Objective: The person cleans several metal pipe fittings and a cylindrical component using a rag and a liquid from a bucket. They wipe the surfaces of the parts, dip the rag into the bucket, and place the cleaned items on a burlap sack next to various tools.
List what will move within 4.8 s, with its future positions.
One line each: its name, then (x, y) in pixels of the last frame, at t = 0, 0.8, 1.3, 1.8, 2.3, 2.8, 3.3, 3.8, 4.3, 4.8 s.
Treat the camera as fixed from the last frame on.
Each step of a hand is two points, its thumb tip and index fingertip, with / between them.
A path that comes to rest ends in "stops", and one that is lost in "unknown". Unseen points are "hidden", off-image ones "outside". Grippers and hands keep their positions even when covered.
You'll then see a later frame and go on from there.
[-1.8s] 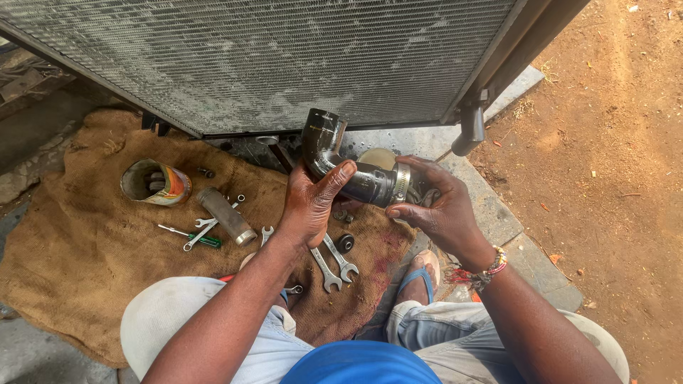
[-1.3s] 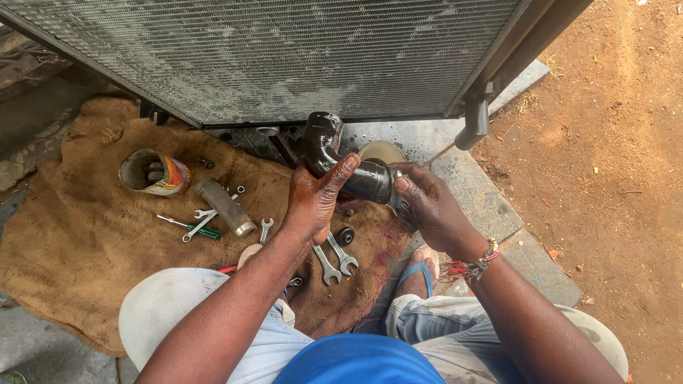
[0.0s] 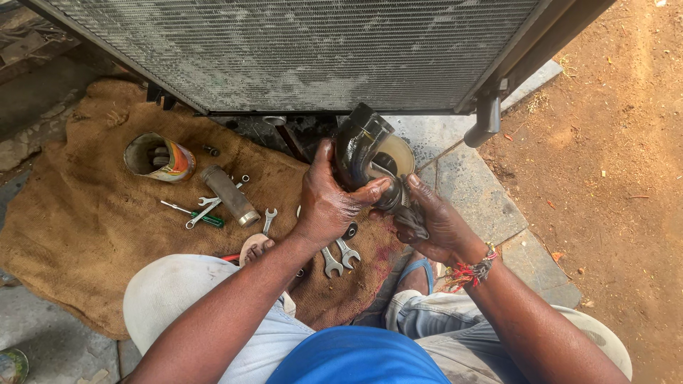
black elbow hose with clamp: (361, 155) (351, 169) (354, 167) (351, 167) (377, 205) (374, 202) (378, 185) (370, 177) (371, 180) (359, 168)
dark wet rag: (408, 215) (408, 197) (410, 197) (418, 190) (393, 176) (387, 181) (412, 200) (391, 185) (398, 189) (390, 211)
left hand: (387, 182)/(360, 147) (366, 164)/(348, 146) (363, 166)/(351, 154) (364, 163)/(352, 139) (392, 199)/(387, 166) (391, 192)/(377, 167) (392, 186)/(377, 160) (355, 146)/(375, 149) (361, 152)/(372, 159) (340, 139)/(358, 144)
right hand: (415, 177)/(388, 192) (377, 214)/(389, 168) (374, 216)/(392, 165) (425, 164)/(417, 156) (395, 179)/(389, 166) (387, 211)/(384, 187) (420, 177)/(396, 187) (388, 192)/(388, 173) (383, 194)/(384, 195) (388, 211)/(386, 219)

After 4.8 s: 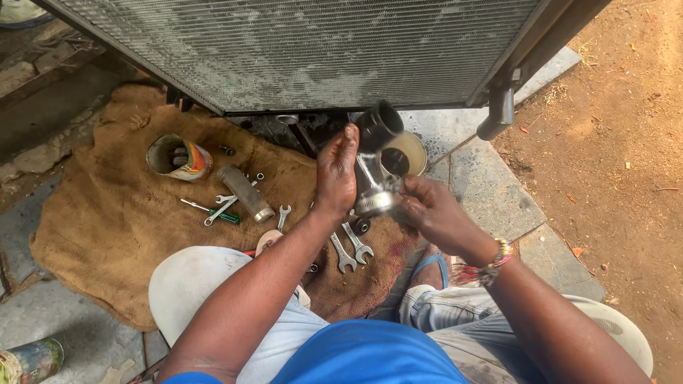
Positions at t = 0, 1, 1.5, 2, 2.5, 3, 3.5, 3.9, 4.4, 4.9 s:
black elbow hose with clamp: (369, 160) (364, 162) (371, 150) (376, 165) (376, 209) (386, 165) (365, 170) (379, 167) (374, 184) (319, 157)
dark wet rag: (401, 203) (405, 189) (393, 203) (462, 152) (411, 202) (412, 199) (440, 208) (394, 171) (424, 187) (412, 176)
left hand: (350, 131)/(369, 137) (363, 144)/(351, 132) (355, 142)/(368, 123) (363, 147)/(377, 135) (401, 178)/(404, 184) (380, 156)/(389, 147) (350, 117)/(367, 137) (380, 147)/(383, 145) (354, 135)/(378, 150) (330, 145)/(315, 123)
right hand: (399, 203)/(397, 211) (400, 190)/(398, 171) (387, 196)/(386, 214) (436, 168)/(444, 141) (400, 215)/(402, 208) (390, 199)/(380, 202) (403, 195)/(416, 196) (389, 181)/(396, 169) (416, 165)/(412, 164) (397, 180)/(404, 178)

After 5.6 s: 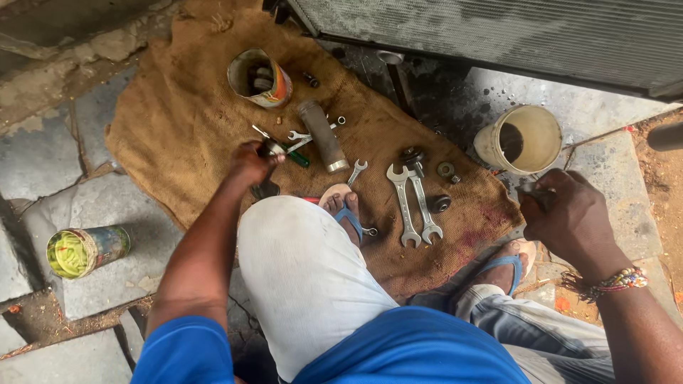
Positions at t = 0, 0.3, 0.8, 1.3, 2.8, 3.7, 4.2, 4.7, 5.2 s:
black elbow hose with clamp: (265, 169) (270, 174) (270, 169) (373, 133) (373, 139) stops
straight hose with clamps: (322, 135) (322, 135) (322, 135) (322, 135) (615, 149) (578, 126) (576, 147) (566, 148) (570, 160)
dark wet rag: (540, 196) (532, 201) (549, 204) (550, 206) (522, 149) (529, 149) (548, 154) (581, 143) outside
left hand: (286, 161)/(269, 151) (286, 165)/(273, 155) (277, 172)/(263, 149) (378, 132)/(362, 108) (595, 136)/(578, 120) (551, 86)/(559, 106) (559, 84)/(574, 112) (558, 78)/(575, 105) (586, 84)/(589, 119)
right hand: (522, 199)/(534, 190) (509, 203)/(529, 207) (527, 212)/(533, 208) (534, 216)/(540, 208) (518, 151)/(514, 140) (528, 144)/(519, 136) (541, 155)/(537, 147) (561, 147)/(562, 128) (660, 93)/(647, 81)

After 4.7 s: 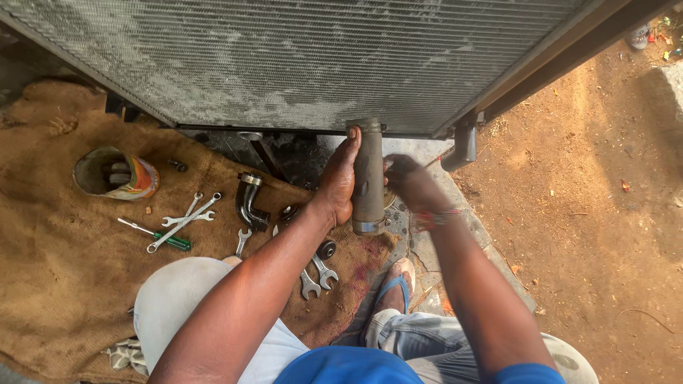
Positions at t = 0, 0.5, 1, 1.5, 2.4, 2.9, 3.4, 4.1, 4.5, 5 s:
straight hose with clamps: (368, 176) (381, 183) (382, 184) (389, 185) (399, 176) (420, 162) (412, 160) (416, 196) stops
dark wet rag: (398, 167) (422, 128) (421, 116) (413, 135) (423, 146) (427, 147) (430, 148) (443, 160) (451, 156) (453, 143)
left hand: (352, 129)/(376, 144) (371, 130)/(390, 151) (372, 131)/(395, 150) (395, 146)/(407, 142) (393, 134)/(407, 125) (430, 171)/(412, 116) (433, 176)/(394, 110) (424, 222)/(424, 129) (427, 226)/(425, 127) (436, 220)/(419, 118)
right hand: (387, 174)/(383, 160) (407, 129)/(398, 123) (417, 122)/(401, 110) (409, 133)/(393, 118) (421, 160)/(428, 140) (416, 147)/(430, 130) (415, 150)/(437, 134) (468, 128)/(433, 132) (477, 128)/(438, 128) (456, 149)/(408, 147)

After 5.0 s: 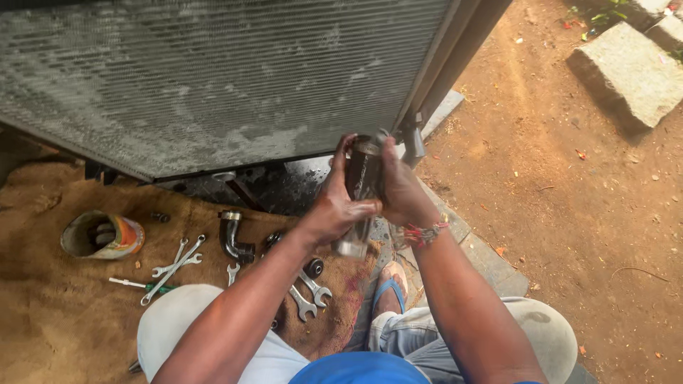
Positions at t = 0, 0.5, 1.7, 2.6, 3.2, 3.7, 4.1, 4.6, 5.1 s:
straight hose with clamps: (361, 194) (371, 193) (364, 187) (384, 190) (377, 196) (394, 169) (382, 164) (344, 221) (327, 197)
dark wet rag: (384, 142) (391, 152) (411, 179) (387, 177) (375, 201) (389, 193) (360, 197) (350, 254) (356, 244)
left hand: (384, 208)/(350, 126) (382, 214)/(370, 133) (386, 202)/(356, 127) (383, 213)/(367, 181) (379, 231)/(383, 204) (381, 210)/(373, 186) (375, 213)/(352, 175) (363, 182)/(355, 179) (330, 160)/(321, 156)
right hand: (385, 146)/(350, 153) (383, 145)/(379, 139) (426, 156)/(406, 157) (400, 159)/(386, 145) (375, 182)/(357, 158) (388, 176)/(375, 163) (364, 174)/(359, 168) (335, 238)/(319, 230) (328, 243)/(338, 232)

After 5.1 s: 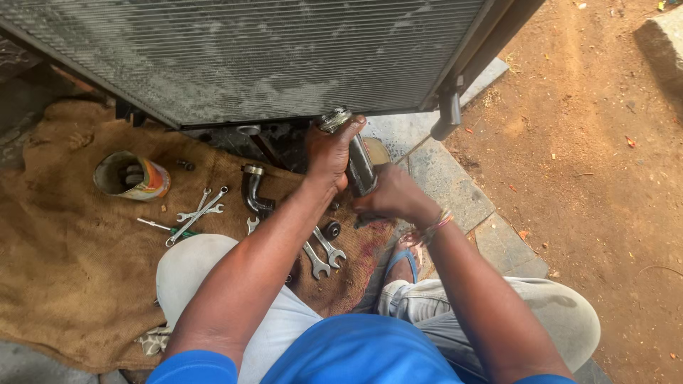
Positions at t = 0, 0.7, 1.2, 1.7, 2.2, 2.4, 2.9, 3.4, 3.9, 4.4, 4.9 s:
straight hose with clamps: (356, 160) (363, 159) (347, 150) (354, 146) (364, 157) (362, 156) (357, 170) (350, 153) (369, 146) (356, 145) (374, 159)
dark wet rag: (382, 209) (393, 194) (379, 188) (367, 182) (398, 184) (378, 191) (392, 191) (364, 190) (375, 187) (368, 181) (399, 162)
left hand: (363, 121)/(353, 117) (360, 107)/(370, 107) (350, 107)/(335, 106) (355, 94)/(345, 92) (372, 134)/(373, 120) (378, 127)/(366, 116) (351, 128)/(366, 107) (365, 117)/(341, 96) (394, 134)/(372, 124) (380, 121)/(356, 113) (376, 124)/(384, 124)
right hand: (353, 206)/(364, 198) (370, 212)/(355, 194) (343, 190)/(370, 147) (346, 195)/(369, 160) (365, 211)/(362, 182) (354, 198)/(372, 158) (366, 200)/(361, 177) (339, 200)/(359, 171) (360, 197)/(376, 172) (359, 189)/(378, 153) (381, 158)/(369, 165)

